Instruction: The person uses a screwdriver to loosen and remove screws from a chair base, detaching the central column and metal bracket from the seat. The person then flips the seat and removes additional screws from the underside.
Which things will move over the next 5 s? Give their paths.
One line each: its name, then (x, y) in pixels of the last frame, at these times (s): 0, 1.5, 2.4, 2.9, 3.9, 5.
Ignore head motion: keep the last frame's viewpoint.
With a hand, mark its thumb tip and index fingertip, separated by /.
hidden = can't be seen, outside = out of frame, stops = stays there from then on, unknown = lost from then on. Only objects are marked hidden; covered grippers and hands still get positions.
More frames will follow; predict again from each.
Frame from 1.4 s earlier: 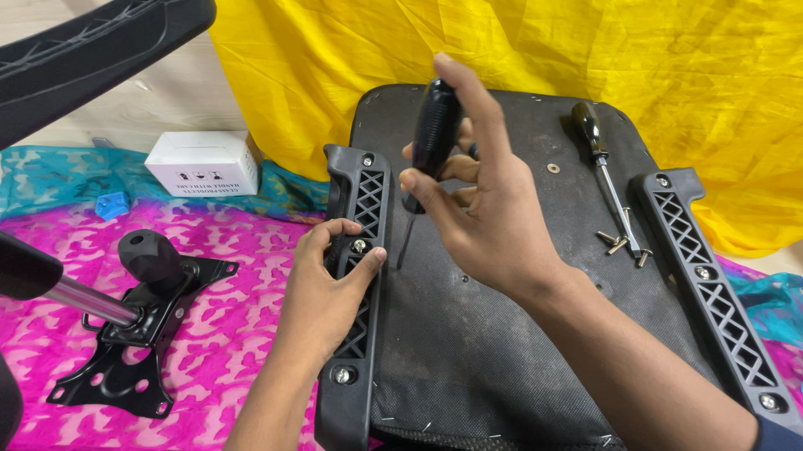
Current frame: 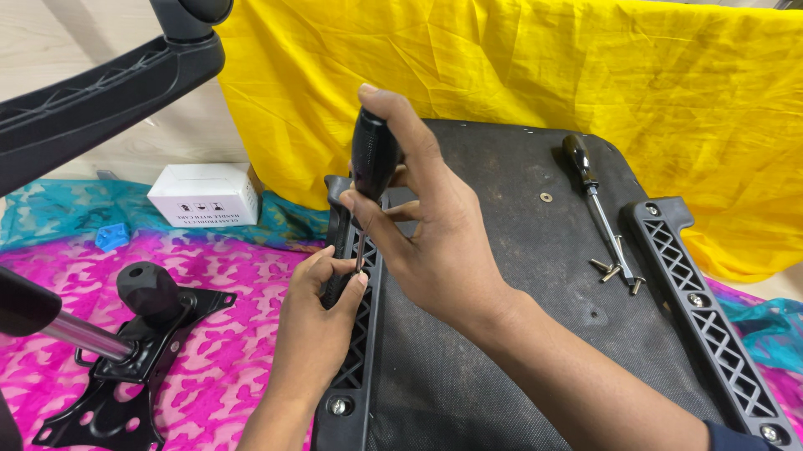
black-handled Phillips screwdriver: (370, 175) (373, 193) (387, 205) (376, 221) (368, 221) (371, 225)
right hand: (343, 198)/(370, 86) (369, 178)/(363, 116) (386, 184)/(377, 128) (372, 196)/(350, 145) (361, 213)/(345, 148) (371, 200)/(347, 142)

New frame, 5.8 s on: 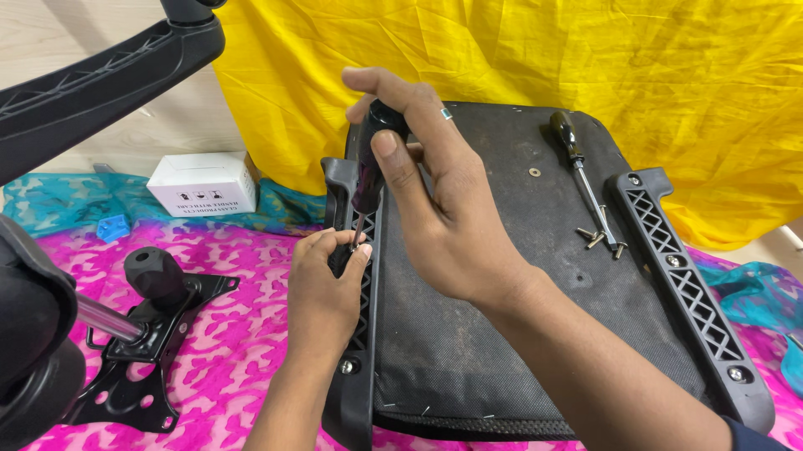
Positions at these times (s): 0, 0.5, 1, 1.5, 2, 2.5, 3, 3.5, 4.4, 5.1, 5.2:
black-handled Phillips screwdriver: (373, 169) (381, 167) (369, 174) (380, 166) (389, 169) (398, 165) (417, 175) (480, 219) (464, 227) stops
single silver screw: (355, 247) (354, 247) (351, 249) (351, 248) (351, 248) (352, 249) (355, 245) (353, 241) (271, 325) (264, 334) (262, 334)
left hand: (365, 249)/(356, 240) (367, 248)/(356, 243) (367, 247)/(356, 240) (364, 247)/(355, 241) (350, 254)/(351, 239) (348, 259)/(348, 239) (357, 250)/(352, 238) (359, 243)/(346, 240) (277, 329)/(269, 320) (271, 337)/(256, 330) (272, 338)/(249, 323)
right hand: (373, 138)/(355, 76) (393, 126)/(369, 87) (352, 167)/(353, 93) (380, 149)/(379, 81) (392, 146)/(388, 81) (416, 126)/(409, 60) (430, 141)/(442, 90) (531, 190)/(538, 173) (513, 187)/(514, 171) (509, 188)/(508, 173) (509, 189)/(508, 173)

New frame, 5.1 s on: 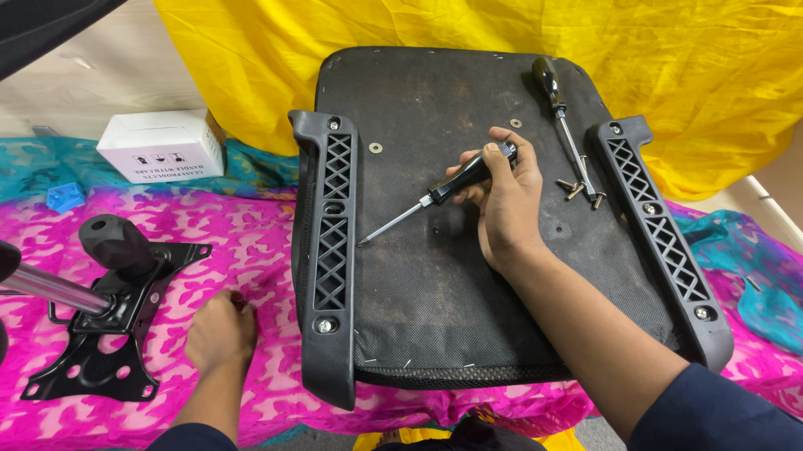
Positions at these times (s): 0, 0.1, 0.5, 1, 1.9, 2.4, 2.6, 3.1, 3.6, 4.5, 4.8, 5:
black-handled Phillips screwdriver: (445, 189) (446, 188) (472, 207) (490, 223) (619, 240) (616, 254) (617, 250) (605, 251) (592, 216) (593, 217) (598, 220) (575, 241)
single silver screw: (243, 304) (241, 304) hidden hidden hidden hidden hidden hidden hidden (273, 314) stops
bunch of metal screws: (578, 192) (578, 192) (578, 192) (578, 192) (582, 195) (582, 195) (570, 185) (559, 176) (556, 196) (528, 206) (515, 198) (513, 194)
flathead screwdriver with glossy dark handle: (560, 116) (560, 116) (560, 116) (560, 116) (560, 116) (560, 116) (560, 116) (560, 116) (560, 116) (563, 117) (581, 113) (581, 113)
left hand: (251, 307)/(235, 301) (251, 308)/(227, 294) (250, 238)/(248, 227) (329, 164)/(341, 156) (563, 210)/(559, 187) (552, 199)/(542, 193) (549, 189)/(537, 192) (544, 173)/(546, 192) (549, 188)/(550, 186) (517, 163)/(524, 187) (495, 167)/(511, 182) (482, 171)/(517, 170)
right hand: (491, 144)/(491, 129) (491, 145)/(490, 129) (510, 138)/(504, 133) (470, 158)/(483, 143) (589, 198)/(601, 164) (583, 209)/(595, 179) (579, 202)/(590, 173) (568, 196)/(587, 166) (564, 167)/(582, 140) (560, 177)/(573, 157) (556, 167)/(567, 152) (522, 181)/(533, 164)

